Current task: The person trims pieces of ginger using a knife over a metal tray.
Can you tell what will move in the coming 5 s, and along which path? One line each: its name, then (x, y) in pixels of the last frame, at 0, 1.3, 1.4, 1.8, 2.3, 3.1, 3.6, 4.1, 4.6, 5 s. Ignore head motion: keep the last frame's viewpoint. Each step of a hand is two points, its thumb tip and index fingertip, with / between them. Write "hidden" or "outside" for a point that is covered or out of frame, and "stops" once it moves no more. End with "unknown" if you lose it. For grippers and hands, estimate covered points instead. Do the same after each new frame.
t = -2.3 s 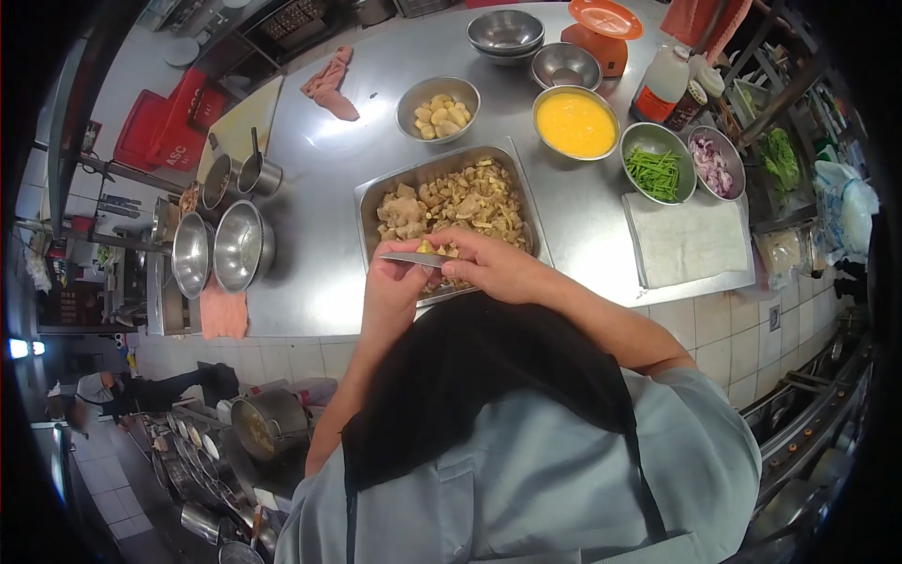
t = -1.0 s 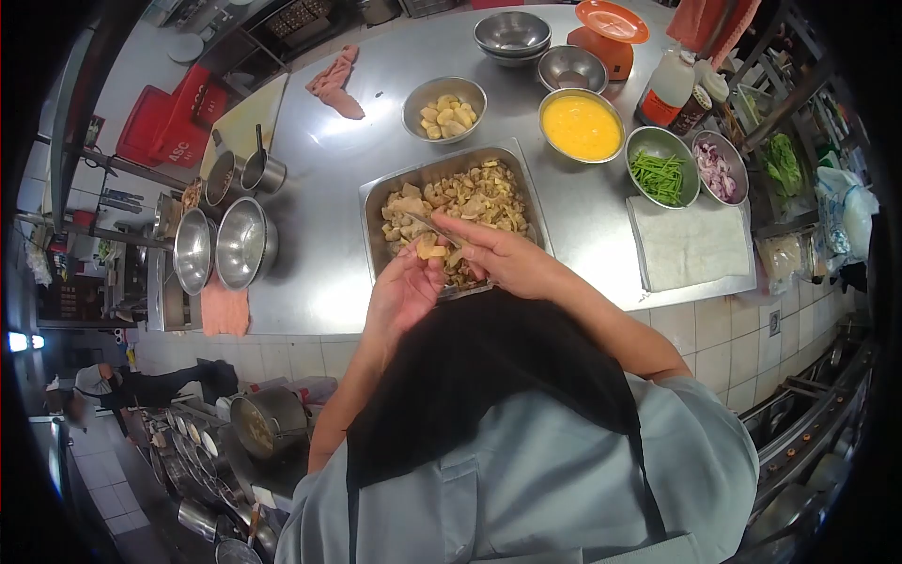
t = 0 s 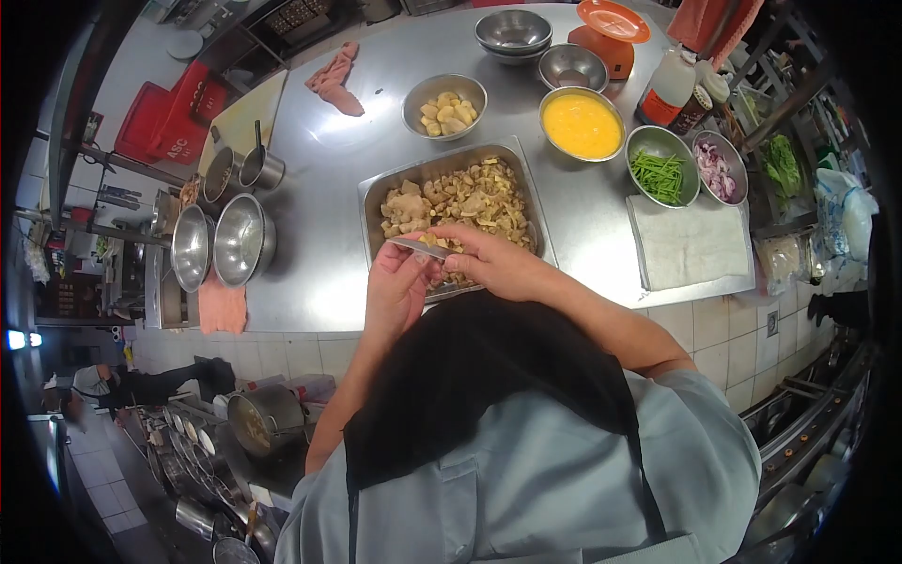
small steel knife: (427, 250) (444, 226) (444, 227) (451, 221) (499, 227) (495, 257) (487, 288) (481, 268) (478, 272) (465, 254)
large knobby ginger root: (404, 207) (404, 207) (404, 207) (404, 207) (404, 207) (404, 207) (416, 207) (416, 234) (416, 258) (419, 255)
left hand: (421, 254)/(421, 235) (436, 253)/(435, 235) (435, 250)/(433, 233) (436, 235)/(435, 220) (400, 133)/(406, 124) (422, 277)/(428, 266) (403, 213)/(404, 199) (409, 225)/(409, 201) (417, 224)/(416, 209) (407, 214)/(400, 201)
right hand: (448, 261)/(434, 233) (462, 244)/(452, 222) (465, 249)/(458, 238) (473, 244)/(461, 224) (508, 249)/(497, 220) (491, 291)/(494, 268) (481, 312)/(488, 288) (475, 296)/(482, 271) (472, 305)/(479, 293) (462, 290)/(468, 269)

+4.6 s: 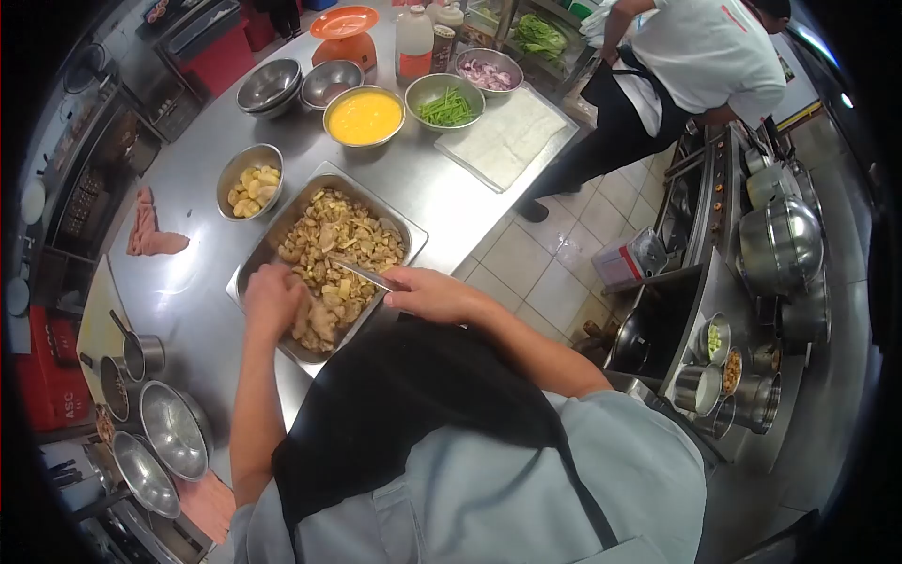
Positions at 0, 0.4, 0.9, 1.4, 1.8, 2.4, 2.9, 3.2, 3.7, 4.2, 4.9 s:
small steel knife: (371, 276) (350, 269) (330, 260) (307, 286) (296, 304) (293, 302) (296, 310) (301, 312) (304, 298) (304, 286) (319, 282)
large knobby ginger root: (316, 319) (316, 309) (304, 291) (297, 290) (286, 274) (279, 275) (281, 273) (289, 278) (274, 272) (275, 267) (293, 259)
left hand: (295, 286)/(285, 277) (283, 280)/(270, 276) (279, 296)/(284, 288) (272, 289)/(279, 270) (277, 293)/(274, 272) (277, 295)/(270, 279) (280, 292)/(273, 274) (282, 299)/(280, 276) (289, 293)/(287, 266) (288, 288)/(291, 262) (292, 281)/(292, 260)
right hand: (388, 302)/(385, 292) (371, 295)/(361, 280) (312, 265)/(310, 261) (321, 296)/(313, 286) (318, 314)/(307, 289) (320, 314)/(313, 286) (325, 316)/(312, 292) (332, 321)/(314, 301) (342, 312)/(321, 288) (341, 302)/(319, 282) (335, 295)/(317, 274)

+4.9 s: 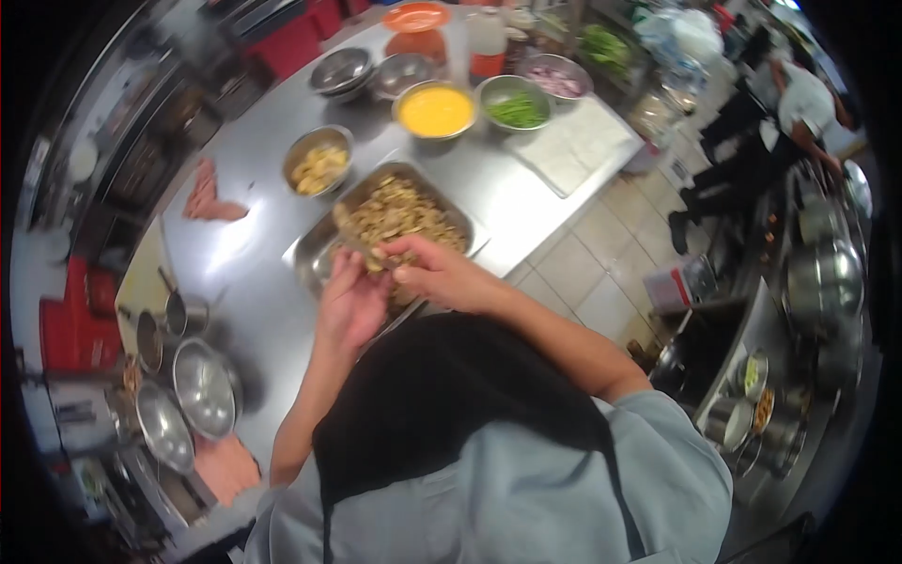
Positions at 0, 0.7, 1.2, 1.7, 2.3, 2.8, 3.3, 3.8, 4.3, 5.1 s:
small steel knife: (383, 262) (379, 278) (370, 267) (356, 288) (367, 267) (366, 266) (395, 245) (381, 261) (386, 269) (372, 291)
large knobby ginger root: (357, 238) (351, 278) (333, 263) (333, 265) (348, 296) (335, 290) (336, 281) (351, 286) (365, 284) (352, 260)
left hand: (355, 259)/(357, 239) (345, 272)/(352, 256) (334, 267)/(334, 253) (335, 271)/(332, 257) (365, 290)/(339, 279) (357, 293)/(321, 278) (353, 286)/(327, 269) (356, 290)/(340, 261) (367, 284)/(352, 255) (347, 265)/(348, 243)
right hand: (398, 277)/(382, 255) (396, 285)/(382, 251) (398, 285)/(389, 267) (382, 301)/(368, 263) (385, 279)/(373, 258) (396, 286)/(367, 260) (412, 259)/(397, 245) (405, 284)/(398, 264) (407, 293)/(401, 274) (400, 306)/(388, 280)

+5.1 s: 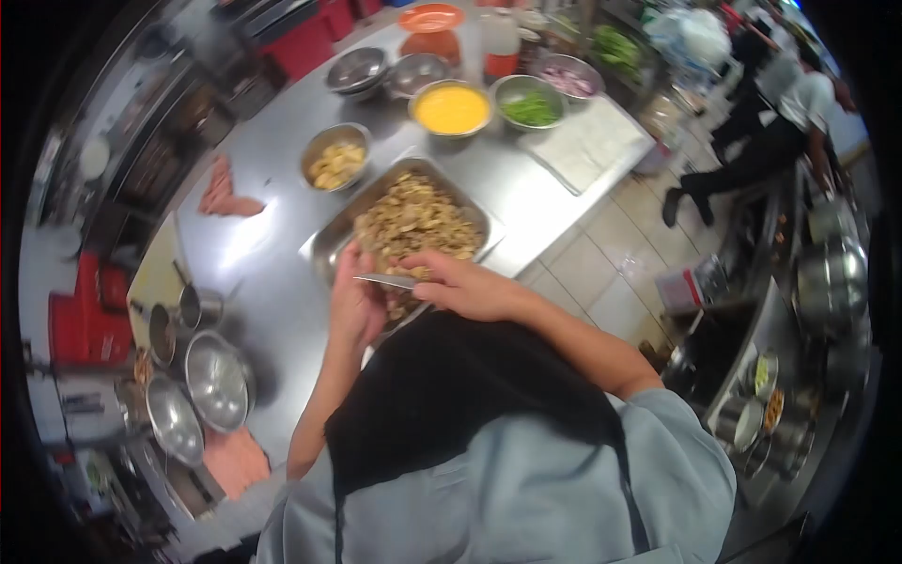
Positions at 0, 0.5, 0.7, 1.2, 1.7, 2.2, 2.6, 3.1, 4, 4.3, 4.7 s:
small steel knife: (390, 281) (380, 287) (379, 284) (383, 291) (386, 284) (378, 273) (385, 257) (401, 259) (396, 270) (387, 245) (426, 239)
large knobby ginger root: (371, 251) (375, 248) (382, 251) (387, 263) (385, 266) (386, 264) (385, 256) (388, 264) (383, 273) (401, 273) (392, 262)
left hand: (365, 255)/(367, 234) (356, 244)/(370, 226) (359, 243)/(378, 224) (366, 251)/(396, 239) (372, 249)/(394, 237) (371, 259)/(393, 256) (371, 250)/(394, 238) (379, 252)/(400, 251) (373, 258)/(385, 253) (383, 259)/(398, 250) (377, 258)/(391, 244)
right hand: (418, 295)/(405, 270) (407, 295)/(397, 266) (406, 292)/(401, 267) (409, 297)/(406, 279) (413, 295)/(406, 269) (406, 285)/(402, 270) (403, 262)/(400, 259) (417, 260)/(405, 254) (422, 282)/(395, 245) (413, 259)/(396, 229) (427, 247)/(417, 216)

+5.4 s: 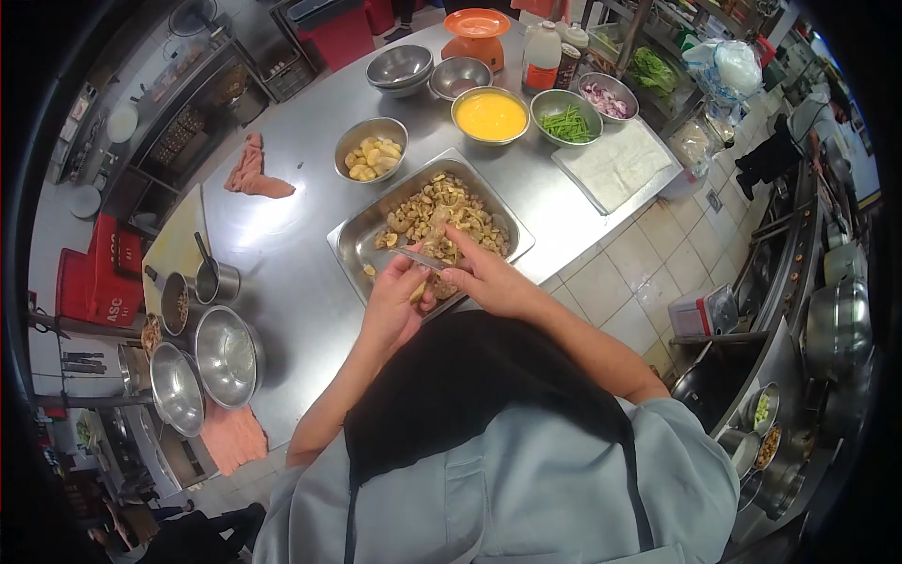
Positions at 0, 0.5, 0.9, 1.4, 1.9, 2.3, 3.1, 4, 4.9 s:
small steel knife: (423, 259) (431, 261) (427, 254) (440, 235) (443, 222) (442, 232) (441, 207) (447, 233) (440, 230)
large knobby ginger root: (424, 274) (420, 262) (407, 256) (415, 249) (423, 252) (420, 249) (423, 244) (413, 258) (427, 253)
left hand: (423, 266)/(426, 245) (423, 270)/(421, 256) (408, 255)/(406, 235) (412, 261)/(414, 244) (421, 262)/(427, 244) (425, 263)/(428, 245) (424, 264)/(424, 240) (408, 262)/(419, 247) (438, 264)/(418, 251)
right hand: (447, 277)/(446, 226) (447, 274)/(442, 234) (450, 269)/(443, 267) (465, 248)/(467, 250) (463, 235)/(476, 244) (463, 243)/(474, 249) (463, 225)/(462, 240) (460, 245)/(447, 238) (451, 231)/(435, 231)

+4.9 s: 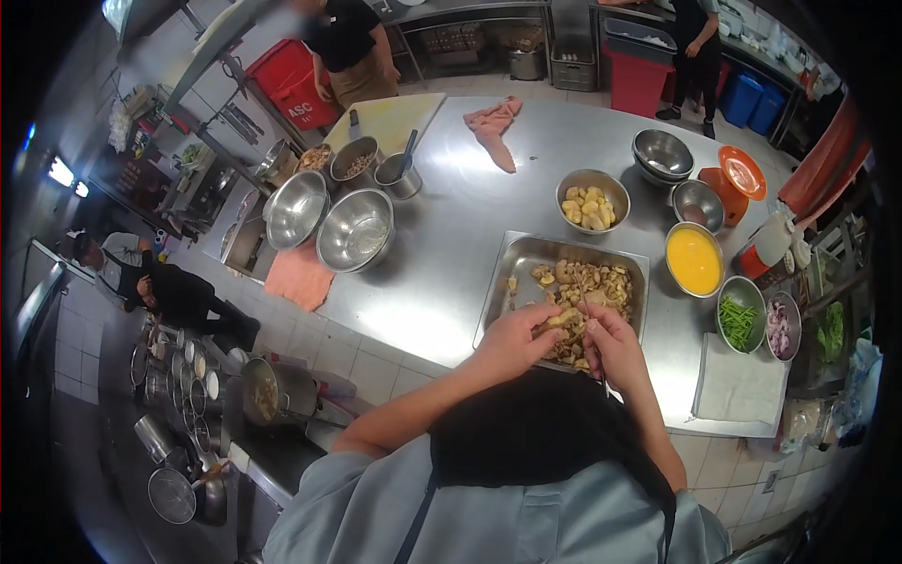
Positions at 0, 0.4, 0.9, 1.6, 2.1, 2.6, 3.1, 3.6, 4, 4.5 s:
small steel knife: (585, 313) (575, 303) (563, 304) (565, 308) (589, 306) (542, 331) (544, 325) (552, 319) (560, 310) (574, 316)
large knobby ginger root: (561, 320) (570, 317) (552, 318) (556, 320) (542, 315) (536, 306) (547, 308) stops
left hand: (560, 335)/(556, 311) (568, 332)/(563, 311) (562, 321)/(561, 308) (562, 328)/(564, 312) (535, 293)/(554, 295) (526, 279)/(543, 285) (536, 284)/(557, 287) stops
right hand: (590, 322)/(581, 310) (600, 315)/(588, 305) (579, 328)/(583, 307) (583, 333)/(579, 319) (596, 325)/(595, 297) (562, 349)/(564, 309) (564, 344)/(568, 310) (570, 341)/(567, 313) (577, 333)/(572, 307) (585, 327)/(574, 316)

